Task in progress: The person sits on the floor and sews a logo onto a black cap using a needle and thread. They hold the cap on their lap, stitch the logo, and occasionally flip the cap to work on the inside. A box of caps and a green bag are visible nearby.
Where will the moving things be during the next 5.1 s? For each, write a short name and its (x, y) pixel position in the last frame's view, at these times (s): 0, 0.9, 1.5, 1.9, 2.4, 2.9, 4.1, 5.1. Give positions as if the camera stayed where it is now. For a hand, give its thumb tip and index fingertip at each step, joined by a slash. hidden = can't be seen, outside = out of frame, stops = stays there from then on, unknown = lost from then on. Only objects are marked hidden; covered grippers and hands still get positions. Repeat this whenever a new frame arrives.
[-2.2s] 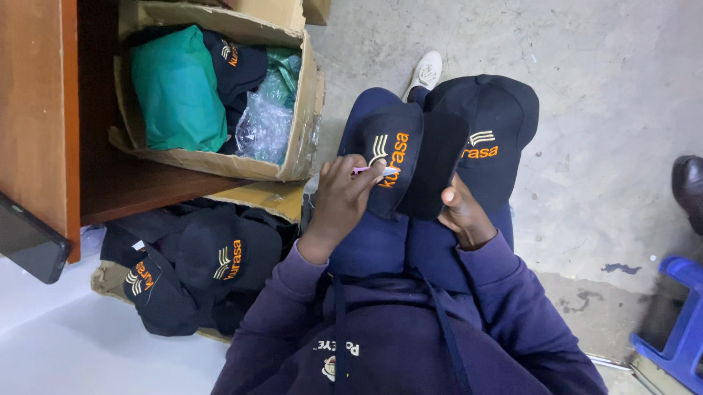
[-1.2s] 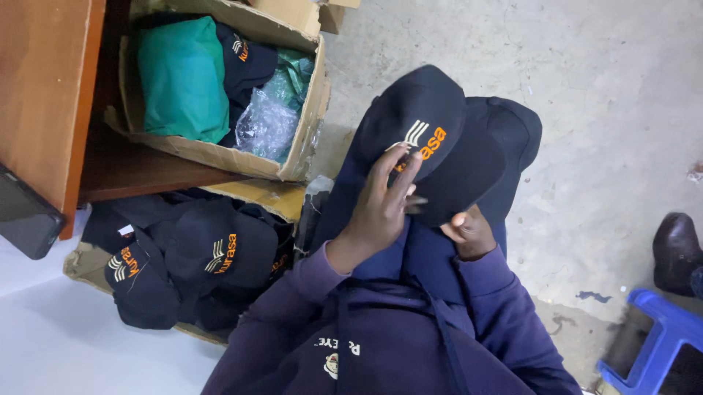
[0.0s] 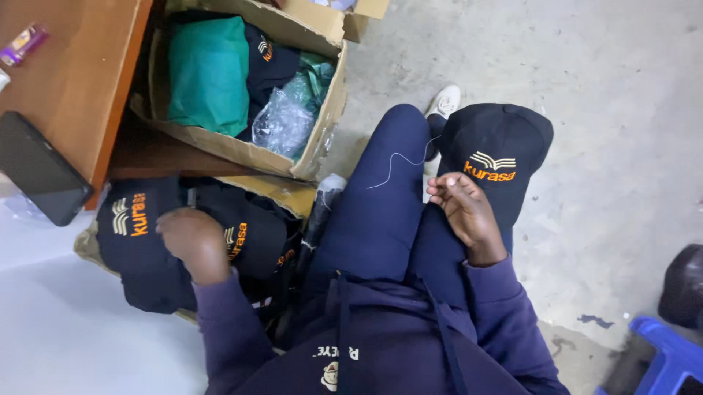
black cap with kurasa logo: (141, 223) (176, 212) stops
black cap with kurasa logo: (493, 162) (498, 164) (446, 161) (450, 161) (471, 189) (469, 192) (465, 188) (458, 189)
small pink thread snips: (191, 200) (443, 107) (375, 157) (384, 165) (398, 172) (443, 204) (439, 209) (431, 211)
left hand: (187, 227)/(166, 219) (453, 119)/(456, 108) (389, 158)/(391, 155) (391, 172)/(402, 175) (392, 189)/(396, 180) (439, 230)/(447, 208) (434, 225)/(440, 211) (425, 228)/(433, 211)
right hand: (451, 187)/(443, 186) (444, 193)/(445, 210) (486, 198)/(493, 193) (507, 206)/(478, 186) (531, 212)/(497, 183) (526, 203)/(486, 178) (518, 197)/(478, 176) (518, 192)/(480, 173)

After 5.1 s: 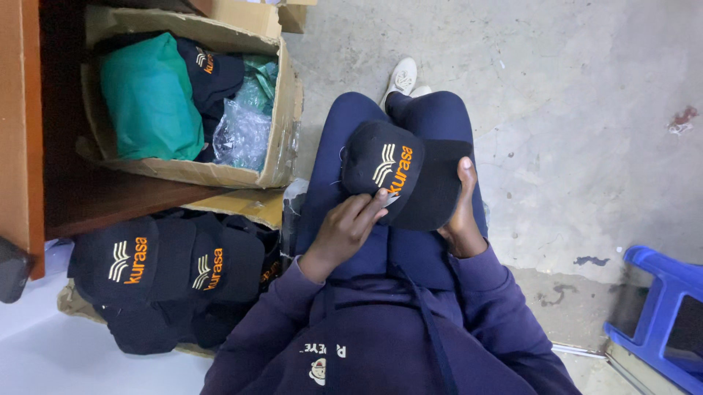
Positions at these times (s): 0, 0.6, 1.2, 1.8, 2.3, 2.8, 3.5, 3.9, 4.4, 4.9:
small pink thread snips: (388, 200) (388, 199) (373, 190) stops
left hand: (387, 217)/(390, 200) (387, 218)/(391, 198) (379, 211)/(379, 188) (379, 209)/(381, 189) (380, 210)/(381, 190) (380, 209)/(381, 189) (378, 205)/(380, 188) (377, 208)/(376, 189) (372, 209)/(377, 191) (367, 207)/(374, 191)
right hand: (466, 162)/(431, 148) (471, 162)/(434, 149) (468, 190)/(442, 164) (469, 200)/(437, 175) (452, 206)/(424, 182) (466, 204)/(433, 176) (468, 201)/(433, 171) (457, 216)/(426, 183) (449, 216)/(415, 179) (448, 219)/(412, 179)

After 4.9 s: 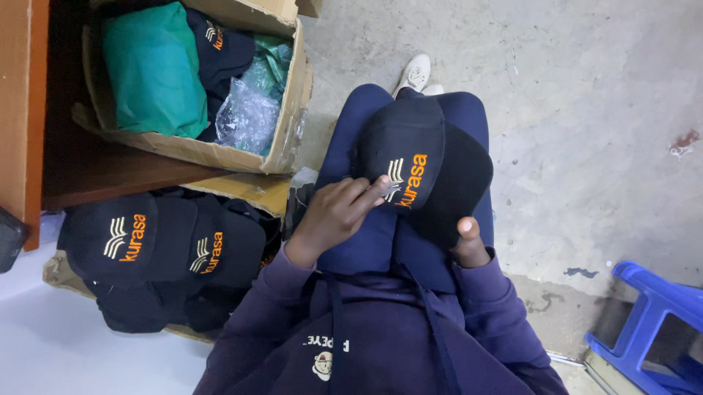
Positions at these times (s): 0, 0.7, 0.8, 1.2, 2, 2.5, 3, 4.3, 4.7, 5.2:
black cap with kurasa logo: (424, 171) (434, 153) (419, 158) (409, 161) (409, 161) (409, 163) (402, 162) (408, 164) stops
small pink thread snips: (388, 191) (393, 190) (402, 191) (398, 197) (400, 189) (398, 192) (396, 188) (373, 182) (376, 179) (380, 180)
left hand: (379, 203)/(388, 188) (391, 207)/(395, 185) (397, 207)/(400, 188) (395, 211)/(395, 197) (399, 203)/(397, 194) (397, 203)/(398, 194) (396, 202)/(393, 187) (376, 193)/(375, 175) (379, 192)/(380, 175) (380, 193)/(382, 179)
right hand: (461, 222)/(427, 178) (454, 232)/(441, 185) (449, 227)/(432, 183) (456, 193)/(418, 173) (449, 196)/(412, 181) (448, 197)/(411, 180) (438, 226)/(419, 180) (452, 229)/(422, 180) (449, 228)/(418, 179) (455, 235)/(425, 186)

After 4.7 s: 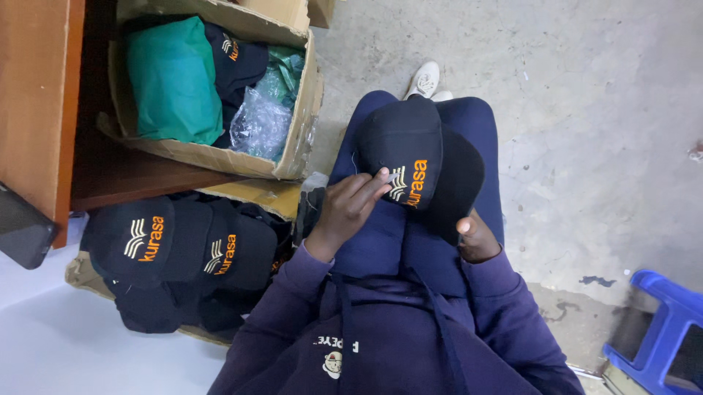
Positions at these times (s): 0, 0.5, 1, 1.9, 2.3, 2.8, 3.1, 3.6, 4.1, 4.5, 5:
black cap with kurasa logo: (420, 168) (423, 171) (431, 164) (440, 159) (443, 162) (443, 160) (443, 151) (418, 155) (418, 180) (425, 190) (411, 191)
small pink thread snips: (388, 181) (392, 183) (412, 244) (425, 208) (360, 155) (381, 181) (354, 168) (316, 150) (334, 160) (347, 181) (337, 174)
left hand: (391, 194)/(393, 178) (392, 196)/(395, 181) (426, 249)/(436, 253) (423, 214)/(436, 195) (372, 155)/(365, 122) (391, 179)/(404, 155) (446, 229)/(446, 186) (360, 168)/(353, 165) (355, 169)/(356, 172) (377, 197)/(374, 191) (357, 182)/(361, 177)
right hand: (460, 230)/(430, 183) (466, 237)/(436, 190) (506, 185)/(453, 165) (513, 172)/(472, 149) (510, 187)/(474, 160) (495, 203)/(459, 171) (443, 212)/(428, 177) (488, 155)/(485, 165) (465, 166)/(463, 160) (414, 185)/(448, 159) (437, 201)/(435, 193)

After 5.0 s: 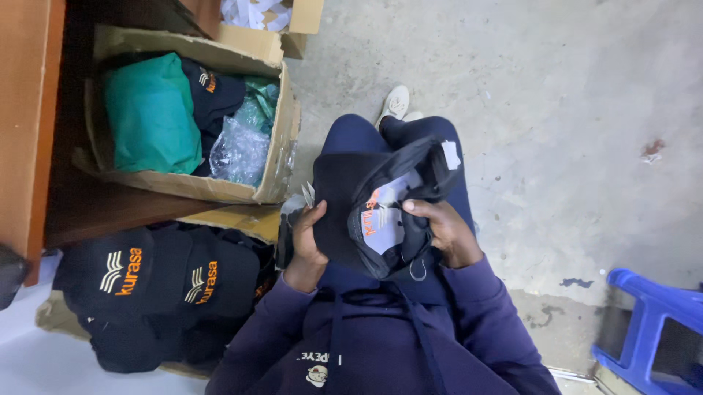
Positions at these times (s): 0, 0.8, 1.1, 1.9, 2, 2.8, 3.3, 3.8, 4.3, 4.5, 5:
black cap with kurasa logo: (382, 208) (394, 220) (394, 214) (409, 221) (408, 220) (408, 219) (406, 217) (407, 218) (402, 222) (401, 223) (406, 219)
small pink thread snips: (309, 196) (305, 197) (394, 242) (397, 242) (396, 241) (397, 242) (394, 241) stops
left hand: (328, 203)/(333, 197) (330, 200)/(325, 186) (385, 262)/(384, 233) (395, 260)/(394, 240) (393, 259)/(392, 239) (397, 258)/(398, 238) (391, 249)/(399, 234) (392, 252)/(398, 238) (384, 252)/(393, 240) stops
right hand: (408, 216)/(407, 208) (410, 226)/(415, 203) (408, 223)/(431, 177) (409, 236)/(421, 213) (411, 237)/(423, 214) (411, 236)/(425, 206) (414, 231)/(426, 203) (415, 233)/(425, 208) (414, 236)/(425, 219) (412, 237)/(425, 221) (412, 232)/(424, 212)

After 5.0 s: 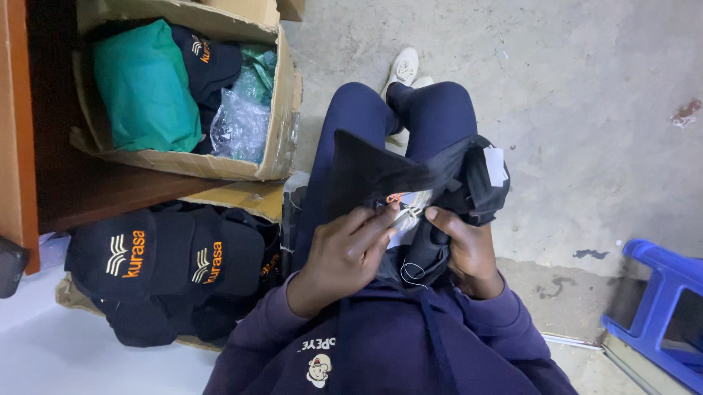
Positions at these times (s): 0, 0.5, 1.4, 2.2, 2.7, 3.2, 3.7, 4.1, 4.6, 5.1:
black cap with kurasa logo: (414, 199) (413, 197) (412, 199) (412, 196) (412, 195) (417, 191) (373, 155) (419, 170) (425, 165) (417, 173)
small pink thread snips: (400, 221) (401, 220) (401, 221) (405, 219) (403, 220) (415, 219) (426, 218) (434, 217) (422, 213) (381, 194)
left hand: (396, 236)/(401, 225) (404, 239)/(406, 223) (389, 235)/(404, 220) (401, 232)/(408, 215) (404, 235)/(409, 219) (369, 224)/(360, 194) (346, 201)/(315, 160) (433, 262)/(438, 203) (430, 258)/(436, 186) (384, 212)/(383, 188)
right hand: (421, 213)/(435, 190) (425, 208)/(435, 187) (423, 211)/(436, 185) (426, 201)/(442, 179) (427, 204)/(440, 181) (435, 195)/(442, 186) (418, 183)/(451, 155) (462, 206)/(426, 200) (480, 215)/(450, 181) (477, 219)/(453, 180)

